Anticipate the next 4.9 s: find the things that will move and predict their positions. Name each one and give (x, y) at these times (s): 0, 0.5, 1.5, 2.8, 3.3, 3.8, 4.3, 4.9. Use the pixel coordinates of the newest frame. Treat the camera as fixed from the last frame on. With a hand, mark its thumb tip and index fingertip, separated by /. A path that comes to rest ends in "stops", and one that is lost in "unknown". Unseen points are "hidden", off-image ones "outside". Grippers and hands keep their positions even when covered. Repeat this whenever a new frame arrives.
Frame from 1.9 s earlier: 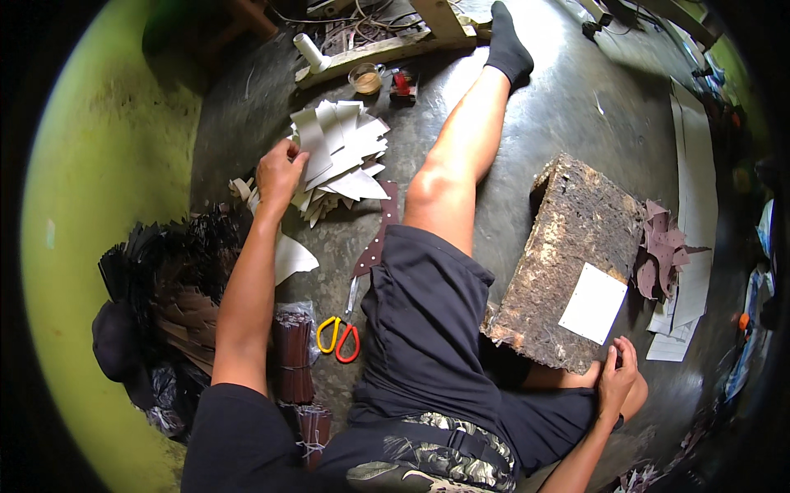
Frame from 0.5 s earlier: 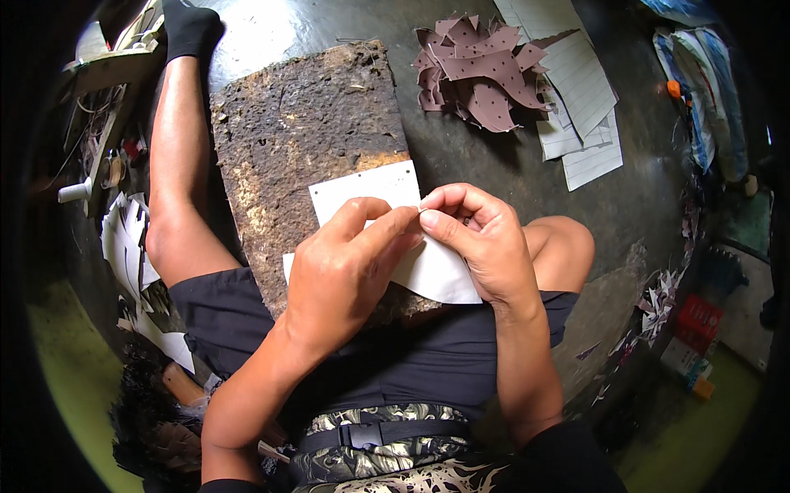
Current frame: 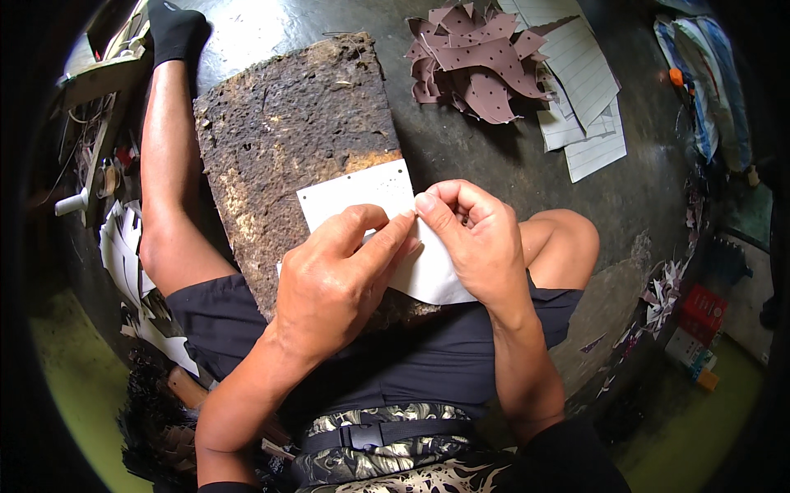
curved fabric piece, dotted mauve with white backing: (427, 267) (418, 269) (424, 247) (419, 243) (425, 239) (375, 254) (296, 248) (274, 249)
left hand: (404, 248)/(410, 216) (406, 248)/(408, 217) (397, 251)/(404, 225) (393, 254)/(401, 227) (395, 250)/(399, 229) (391, 298)/(395, 269) (413, 271)/(424, 234) (397, 236)/(403, 207)
right hand: (416, 198)/(416, 207) (417, 197)/(423, 206) (424, 184)/(428, 194) (440, 168)/(447, 177) (454, 162)/(461, 169) (314, 163)/(302, 149) (410, 199)/(410, 188) (426, 199)/(415, 193)

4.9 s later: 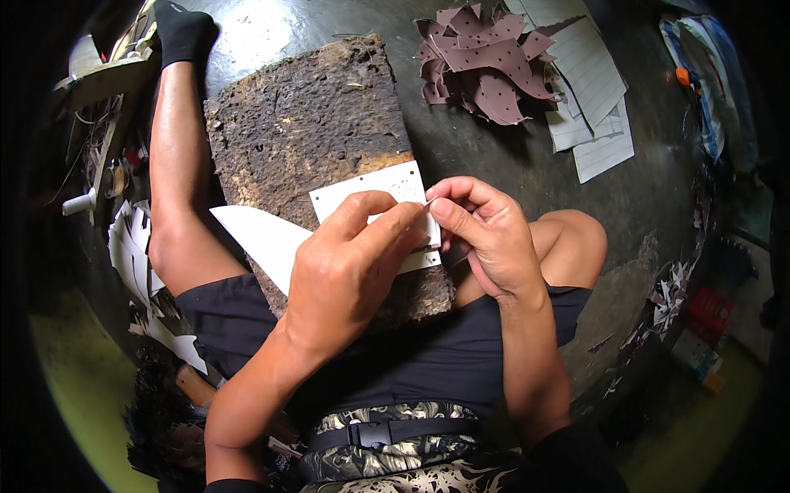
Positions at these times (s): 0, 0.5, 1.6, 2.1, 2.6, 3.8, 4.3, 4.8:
curved fabric piece, dotted mauve with white backing: (286, 249) (283, 246) (271, 233) (272, 216) (420, 245) (422, 252) (431, 246) (438, 249)
left hand: (408, 236)/(414, 208) (408, 245)/(418, 211) (406, 244)/(410, 217) (402, 246)/(409, 219) (400, 244)/(407, 222) stops
right hand: (437, 200)/(426, 193) (428, 187)/(420, 198) (429, 182)/(420, 203) (431, 177)/(425, 198) (434, 172)/(431, 189) (432, 195)/(467, 163) (435, 189)/(466, 156) (425, 201)/(453, 170)

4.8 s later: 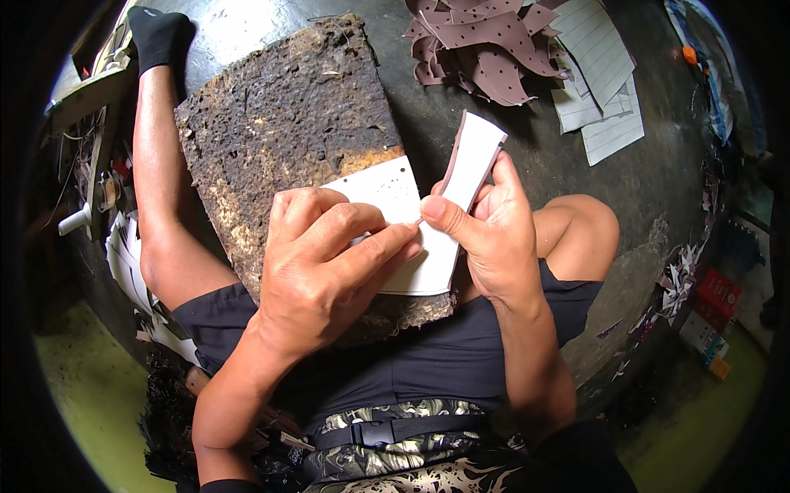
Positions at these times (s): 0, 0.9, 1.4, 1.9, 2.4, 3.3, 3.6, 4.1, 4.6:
curved fabric piece, dotted mauve with white backing: (437, 250) (445, 247) (448, 241) (452, 227) (431, 225) (439, 239) (442, 235) (481, 229) (497, 211)
left hand: (397, 252)/(407, 227) (403, 254)/(407, 228) (405, 253)/(407, 227) (409, 248)/(406, 226) (415, 238)/(407, 222) (408, 240)/(406, 221) (399, 248)/(414, 225) (447, 263)/(437, 227) (492, 368)/(501, 335)
right hand: (421, 198)/(451, 159) (427, 204)/(446, 161) (433, 199)/(453, 170) (432, 198)/(453, 178) (476, 172)/(508, 142) (429, 199)/(424, 211) (434, 195)/(436, 207) (483, 245)/(490, 231) (504, 226)/(528, 187)

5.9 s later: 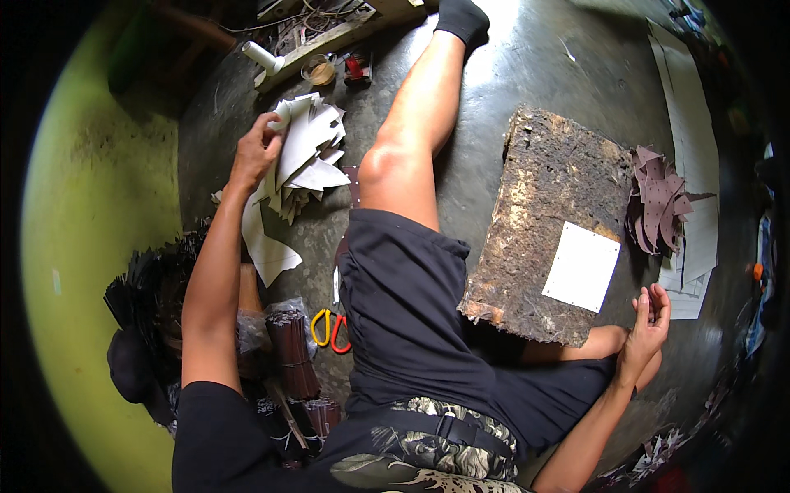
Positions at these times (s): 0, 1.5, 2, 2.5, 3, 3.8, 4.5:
curved fabric piece, dotted mauve with white backing: (296, 138) (583, 289) (587, 296) (588, 299) (588, 299) (548, 317) (559, 321)
left hand: (275, 137)/(278, 122) (592, 284)/(600, 265) (582, 287)/(600, 272) (580, 291)/(600, 276) (578, 297)/(600, 279) (575, 296)/(590, 283) (574, 296)/(592, 284)
right hand: (645, 297)/(654, 285) (602, 281)/(603, 271) (602, 286)/(601, 277) (600, 272)/(593, 274) (603, 269)/(590, 274) (602, 263)/(587, 273) (597, 258)/(586, 268)

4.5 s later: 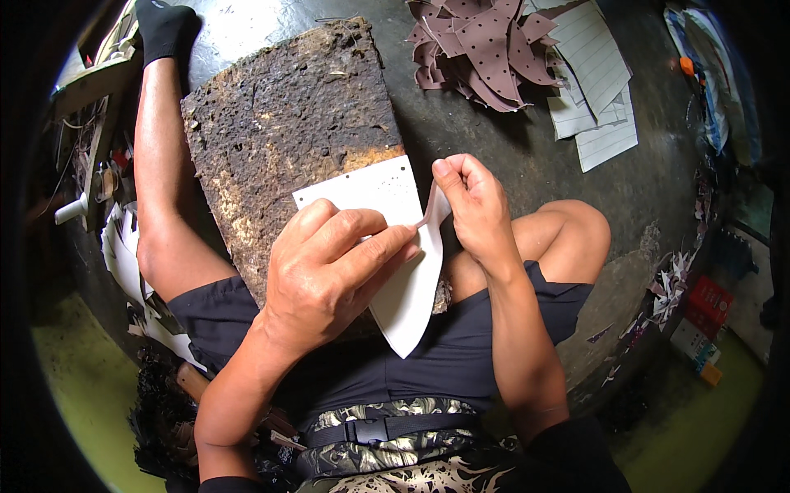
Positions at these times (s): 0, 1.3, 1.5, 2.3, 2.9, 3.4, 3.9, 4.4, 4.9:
curved fabric piece, dotted mauve with white backing: (410, 281) (438, 263) (438, 263) (425, 277) (382, 324) (279, 298) (383, 286) (385, 287) (389, 281)
left hand: (399, 252)/(407, 230) (408, 248)/(406, 227) (406, 249)/(407, 229) (401, 244)/(402, 209) (343, 317)/(338, 286) (409, 237)/(403, 194) (409, 232)/(409, 205) (410, 236)/(408, 205) (406, 234)/(403, 209)
right hand: (435, 162)/(433, 178) (452, 152)/(455, 169) (451, 153)/(453, 168) (447, 225)/(446, 207) (474, 341)/(425, 256) (414, 203)/(411, 190) (424, 195)/(417, 191) (421, 181)/(413, 193) (420, 181)/(409, 196)

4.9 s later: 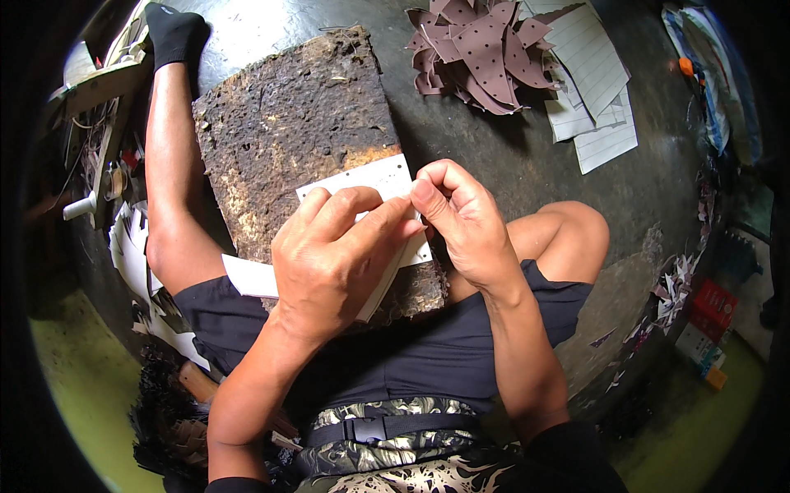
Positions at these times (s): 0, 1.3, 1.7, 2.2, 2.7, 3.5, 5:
curved fabric piece, dotted mauve with white backing: (388, 276) (393, 266) (399, 261) (404, 259) (411, 256) (421, 247) (449, 198)
left hand: (404, 231)/(401, 206) (401, 236)/(398, 211) (403, 237)/(401, 211) (403, 242)/(400, 215) (399, 244)/(398, 215) (385, 240)/(393, 216) (399, 240)/(406, 216)
right hand: (418, 180)/(408, 195) (424, 182)/(415, 196) (419, 187)/(414, 201) (424, 187)/(422, 199) (426, 184)/(430, 196) (431, 177)/(441, 188) (423, 190)/(479, 127)

